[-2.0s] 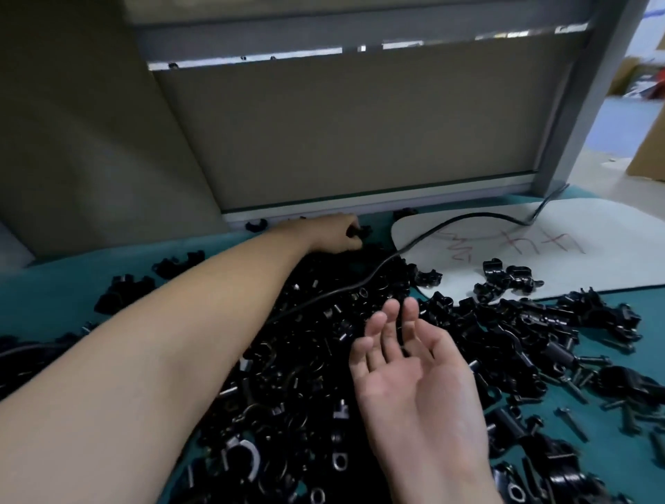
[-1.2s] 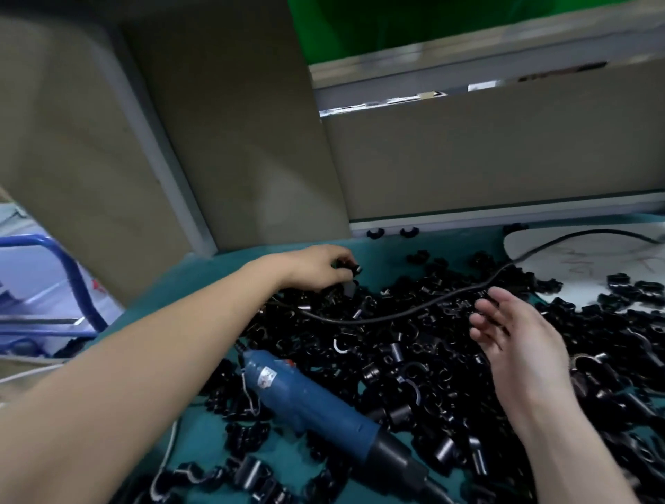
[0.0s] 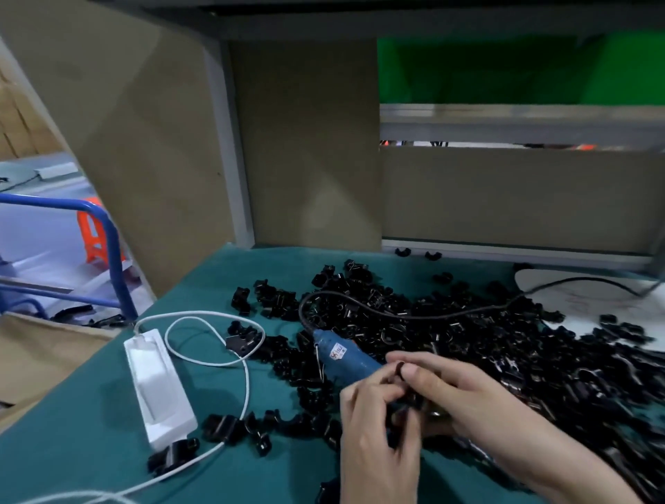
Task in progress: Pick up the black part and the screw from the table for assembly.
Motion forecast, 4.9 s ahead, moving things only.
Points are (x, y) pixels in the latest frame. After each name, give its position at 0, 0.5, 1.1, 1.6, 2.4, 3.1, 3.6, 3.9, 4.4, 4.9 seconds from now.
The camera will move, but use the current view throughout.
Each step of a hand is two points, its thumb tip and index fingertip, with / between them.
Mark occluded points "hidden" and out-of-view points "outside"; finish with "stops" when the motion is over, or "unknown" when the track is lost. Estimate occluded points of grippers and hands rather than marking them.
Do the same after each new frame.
black clamp bracket: (409, 395) (559, 453) (549, 449) (542, 479) (510, 494) (519, 496) outside stops
black clamp cap: hidden hidden (386, 296) (459, 476) (489, 503) (496, 502) outside outside stops
left hand: (423, 416)/(422, 399) (386, 288)/(387, 268) (396, 300)/(382, 288) (473, 467)/(468, 450) outside/(485, 480) outside/(500, 493) outside/(497, 495) outside/(503, 501) outside/(505, 503) outside/(497, 495)
right hand: (405, 377)/(379, 363) (559, 431)/(520, 424) (541, 446)/(505, 411) (549, 469)/(514, 422) (508, 483)/(477, 446) (525, 499)/(489, 437) outside/(487, 446) outside/(487, 449) outside/(486, 450) outside/(487, 452)

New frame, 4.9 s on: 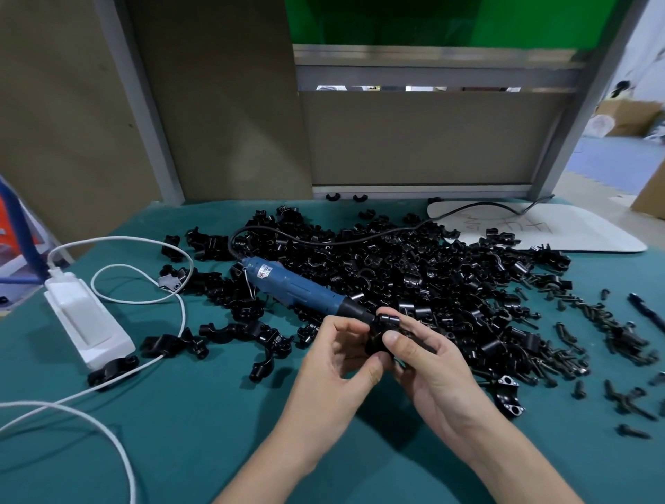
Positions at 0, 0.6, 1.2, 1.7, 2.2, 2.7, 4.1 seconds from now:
black clamp bracket: (388, 334) (387, 335) (595, 347) (582, 361) (414, 345) (419, 357) (415, 365)
black clamp cap: (374, 342) (373, 345) (582, 351) (569, 366) (395, 336) (401, 352) (397, 360)
dark metal screw: hidden hidden hidden hidden (367, 332) (384, 340) (383, 347)
left hand: (390, 358)/(374, 331) (387, 363)/(366, 310) (442, 376)/(451, 357) (482, 368)/(497, 345) (362, 336)/(363, 319) (375, 343)/(377, 335) (376, 342)/(378, 340)
right hand: (386, 342)/(373, 311) (381, 334)/(366, 317) (613, 339)/(581, 326) (593, 355)/(562, 341) (391, 340)/(386, 324) (401, 350)/(391, 332) (395, 365)/(387, 342)

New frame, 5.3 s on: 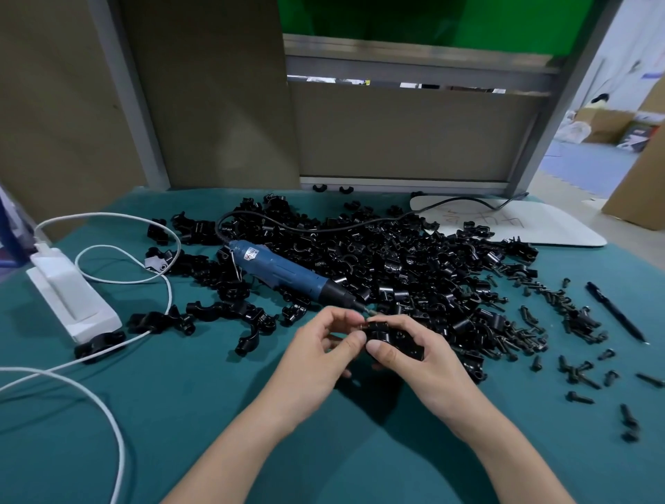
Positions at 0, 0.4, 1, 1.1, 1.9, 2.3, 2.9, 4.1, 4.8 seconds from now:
black clamp bracket: (391, 339) (390, 340) (389, 341) (389, 342) (389, 342) (389, 342) (390, 341) (462, 304) (392, 326)
black clamp cap: (374, 335) (373, 335) (371, 337) (371, 338) (372, 336) (371, 336) (374, 335) (451, 307) (382, 328)
dark metal screw: hidden hidden hidden hidden hidden hidden hidden (406, 323) (370, 327)
left hand: (360, 332)/(365, 325) (360, 331)/(363, 328) (355, 320)/(357, 318) (353, 322)/(354, 317) (359, 325)/(361, 332) (359, 324)/(361, 336) (361, 330)/(365, 324) (398, 330)/(412, 321) (364, 327)/(368, 320)
right hand: (369, 342)/(362, 321) (368, 346)/(363, 325) (367, 347)/(362, 324) (366, 346)/(361, 325) (366, 346)/(362, 325) (366, 348)/(361, 327) (365, 344)/(362, 322) (467, 294)/(446, 285) (394, 315)/(373, 310)

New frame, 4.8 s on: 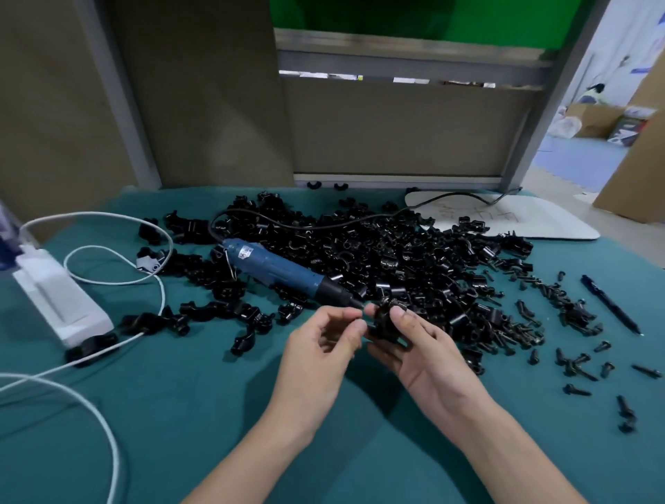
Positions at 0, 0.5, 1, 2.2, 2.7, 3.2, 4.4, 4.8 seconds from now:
dark metal screw: (367, 324) (368, 327) (370, 328) (368, 337) (369, 336) (363, 335) (367, 342) (369, 338)
left hand: (361, 324)/(365, 317) (366, 329)/(370, 322) (365, 331)/(369, 326) (373, 340)/(376, 330) (372, 338)/(371, 330) (364, 321)/(357, 350) (370, 332)/(368, 348) (373, 334)/(367, 334)
right hand: (391, 311)/(369, 307) (390, 312)/(369, 312) (391, 311)/(367, 313) (387, 316)/(369, 313) (386, 317)/(371, 314) stops

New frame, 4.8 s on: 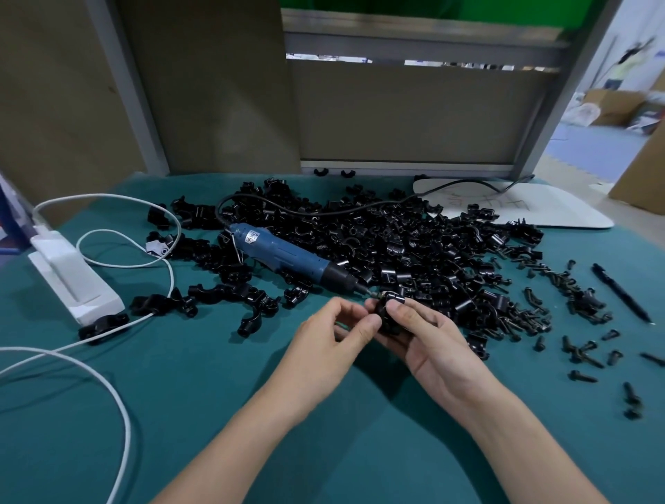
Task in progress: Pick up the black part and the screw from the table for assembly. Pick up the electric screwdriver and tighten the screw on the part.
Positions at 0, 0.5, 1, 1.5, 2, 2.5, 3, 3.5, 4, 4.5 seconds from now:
blue electric screwdriver: (294, 258) (294, 258) (294, 258) (294, 258) (294, 258) (294, 258) (294, 258) (294, 258) (301, 256) (300, 202)
black clamp bracket: (392, 314) (389, 317) (390, 317) (390, 316) (390, 315) (390, 315) (390, 316) (400, 308) (416, 302) (429, 293)
black clamp cap: (383, 317) (380, 320) (381, 320) (382, 319) (381, 319) (381, 318) (380, 319) (392, 312) (406, 304) (419, 294)
dark metal screw: (374, 321) (372, 323) (371, 325) (371, 326) (372, 325) (372, 326) (370, 325) (381, 317) (396, 308) (410, 296)
left hand: (378, 317)/(372, 317) (371, 315)/(368, 334) (376, 323)/(371, 337) (378, 329)/(377, 323) (378, 319)/(374, 330) (375, 329)/(376, 328) (377, 327)/(376, 321) (330, 287)/(324, 270) (301, 236)/(287, 247) (303, 163)/(300, 180)
right hand: (389, 304)/(370, 302) (382, 304)/(370, 303) (386, 307)/(370, 303) (387, 304)/(372, 299) (386, 305)/(371, 302) (387, 306)/(370, 302) (387, 304)/(373, 299) (397, 299)/(384, 293) (420, 287)/(398, 284) (431, 277)/(413, 275)

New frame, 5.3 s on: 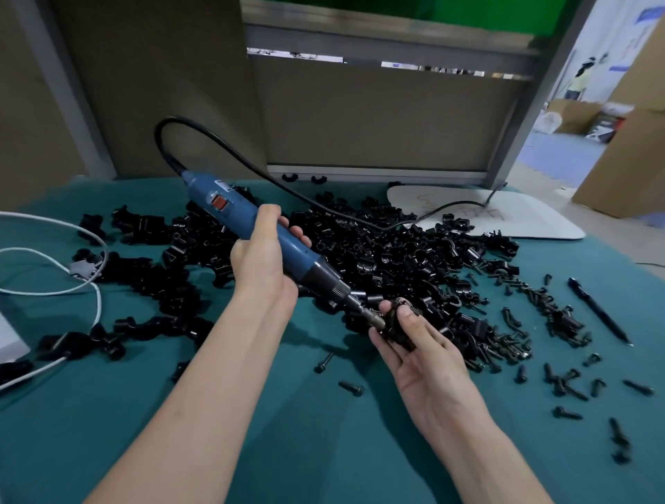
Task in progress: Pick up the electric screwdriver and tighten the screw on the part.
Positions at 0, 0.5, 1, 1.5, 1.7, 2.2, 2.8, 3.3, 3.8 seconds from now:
blue electric screwdriver: (275, 242) (284, 241) (282, 241) (280, 251) (267, 270) (264, 257) (270, 260) (273, 261) (276, 269)
black clamp bracket: (400, 325) (403, 326) (403, 326) (422, 317) (396, 330) (416, 325) stops
black clamp cap: (391, 328) (395, 329) (395, 329) (407, 307) (377, 320) (398, 313) stops
dark metal screw: hidden hidden hidden hidden (364, 317) (382, 302) (385, 302) stops
left hand: (289, 210)/(283, 223) (302, 209)/(294, 222) (300, 221)/(289, 226) (292, 229)/(283, 233) (272, 241)/(260, 248) (261, 226)/(252, 234) (272, 230)/(263, 239) (276, 233)/(269, 240) (279, 247)/(270, 250)
right hand: (397, 311)/(387, 303) (399, 311)/(389, 304) (400, 311)/(389, 305) (402, 309)/(401, 287) (363, 330)/(368, 298) (386, 321)/(393, 297) stops

